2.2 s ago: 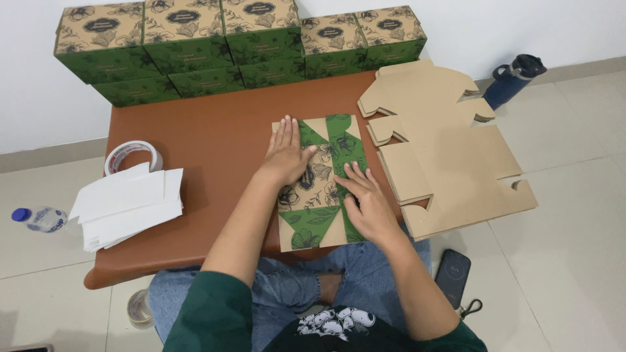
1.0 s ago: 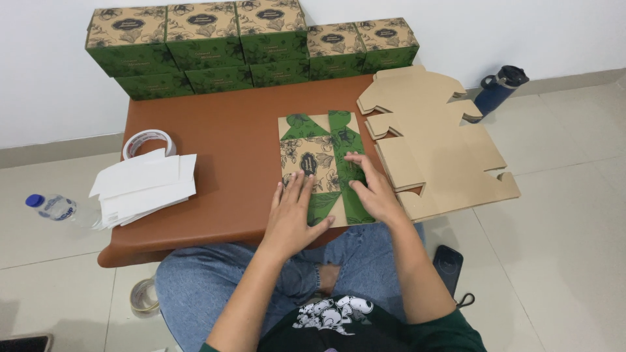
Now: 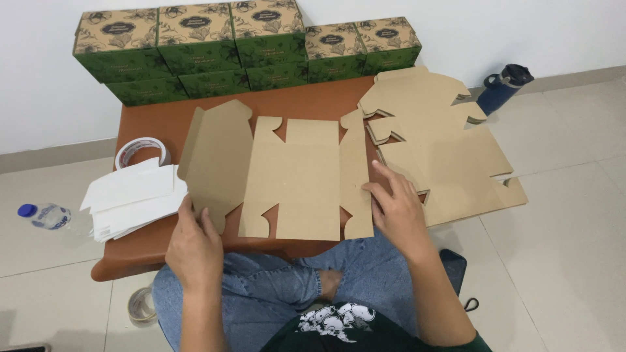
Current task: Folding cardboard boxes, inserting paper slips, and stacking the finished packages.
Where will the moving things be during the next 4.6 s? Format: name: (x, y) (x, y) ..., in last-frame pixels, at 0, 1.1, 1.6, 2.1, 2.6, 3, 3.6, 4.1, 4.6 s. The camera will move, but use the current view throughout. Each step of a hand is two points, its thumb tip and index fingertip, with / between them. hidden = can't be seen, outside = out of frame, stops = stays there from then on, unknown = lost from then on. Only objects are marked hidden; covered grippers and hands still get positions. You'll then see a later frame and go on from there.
green and brown printed cardboard box: (293, 179) (288, 179) (287, 179) (284, 180) (288, 177) (282, 176) (280, 177) (282, 177) (292, 174)
left hand: (203, 211)/(187, 198) (346, 228)/(345, 203) (351, 240)/(343, 203) (309, 234)/(323, 211) (307, 199)/(285, 159) (323, 223)/(322, 204) (268, 249)/(285, 204) (253, 201)/(249, 168) (310, 216)/(296, 184)
right hand: (375, 197)/(365, 190) (354, 228)/(353, 200) (341, 195)/(339, 172) (353, 232)/(347, 211) (327, 238)/(326, 203) (329, 231)/(328, 202) (328, 230)/(325, 204) (333, 228)/(327, 204) (338, 230)/(337, 206)

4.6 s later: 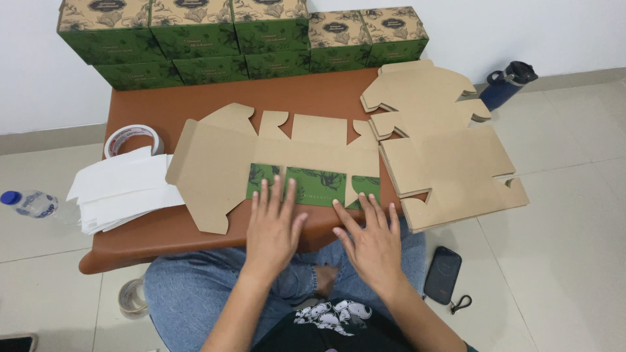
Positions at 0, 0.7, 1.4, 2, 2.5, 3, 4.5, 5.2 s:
green and brown printed cardboard box: (289, 170) (289, 171) (288, 168) (291, 158) (291, 158) (286, 156) (277, 164) (275, 164)
left hand: (306, 214)/(293, 181) (303, 217)/(290, 185) (255, 218)/(220, 188) (262, 180)/(233, 155) (253, 158)/(222, 140) (254, 178)/(228, 149) (305, 214)/(282, 172) (307, 217)/(280, 172)
right hand: (335, 229)/(334, 204) (335, 230)/(334, 204) (334, 228)/(335, 203) (330, 227)/(333, 199) (337, 229)/(333, 199) (330, 231)/(327, 201) (331, 229)/(325, 209) (335, 207)/(327, 182)

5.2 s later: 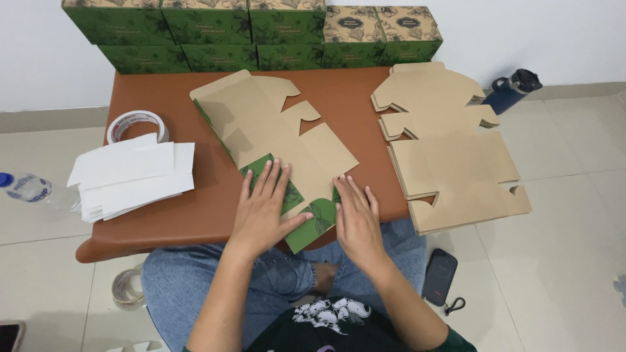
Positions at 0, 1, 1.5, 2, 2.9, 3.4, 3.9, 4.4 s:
right hand: (341, 205)/(334, 180) (338, 200)/(313, 182) (314, 161)/(292, 140) (306, 158)/(291, 129) (278, 137)/(269, 118) (276, 135)/(268, 115) (275, 135)/(264, 110) (243, 105)/(245, 87)

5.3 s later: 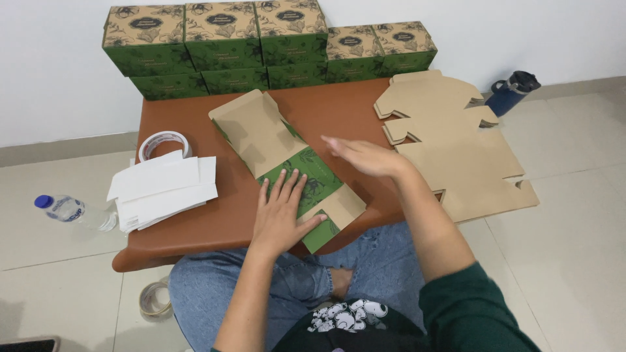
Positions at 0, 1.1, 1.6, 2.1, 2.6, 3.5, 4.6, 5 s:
green and brown printed cardboard box: (290, 171) (310, 154) (309, 151) (303, 150) (299, 148) (299, 152) (308, 160) (307, 161)
left hand: (326, 216)/(304, 178) (317, 164)/(325, 143) (314, 168)/(321, 169) (314, 165)/(319, 161) (311, 170)/(322, 171) (324, 189)/(330, 198) (303, 218)/(301, 203) (301, 215)/(300, 213)
right hand: (334, 139)/(329, 142) (364, 216)/(370, 205) (352, 191)/(352, 189) (348, 188)/(348, 186) (338, 185)/(337, 184) (385, 172)/(368, 158) (325, 204)/(326, 192) (322, 202)/(326, 198)

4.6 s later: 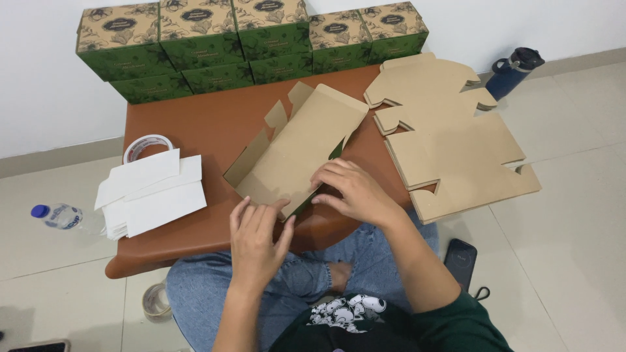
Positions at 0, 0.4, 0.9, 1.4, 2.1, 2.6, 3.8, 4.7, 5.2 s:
left hand: (291, 217)/(287, 202) (289, 214)/(287, 212) (288, 212)/(286, 215) (298, 203)/(294, 194) (294, 201)/(294, 202) (295, 202)/(295, 199) (297, 201)/(298, 198) (280, 222)/(290, 211) (283, 214)/(301, 200)
right hand: (314, 201)/(315, 189) (311, 199)/(315, 195) (310, 190)/(318, 195) (319, 186)/(310, 195) (355, 156)/(344, 160) (337, 167)/(330, 171) (318, 180)/(314, 187) (346, 169)/(333, 162) (348, 189)/(339, 183)

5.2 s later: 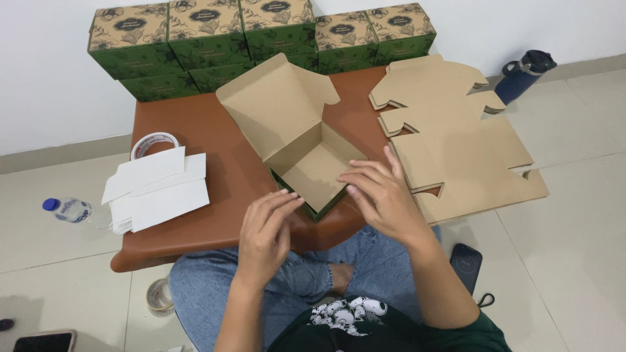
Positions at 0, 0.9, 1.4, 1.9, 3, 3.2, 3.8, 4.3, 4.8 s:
left hand: (284, 212)/(302, 197) (268, 181)/(272, 183) (271, 176)/(276, 179) (272, 179)/(274, 180) (287, 188)/(294, 192) (282, 189)/(289, 187) (278, 202)/(279, 201) (250, 204)/(244, 189) (164, 204)/(167, 192)
right hand: (349, 187)/(341, 182) (306, 205)/(306, 202) (305, 205)/(307, 204) (303, 202)/(308, 201) (301, 203)/(301, 200) (296, 215)/(297, 195) (341, 190)/(337, 188) (311, 196)/(310, 185) (173, 170)/(173, 157)

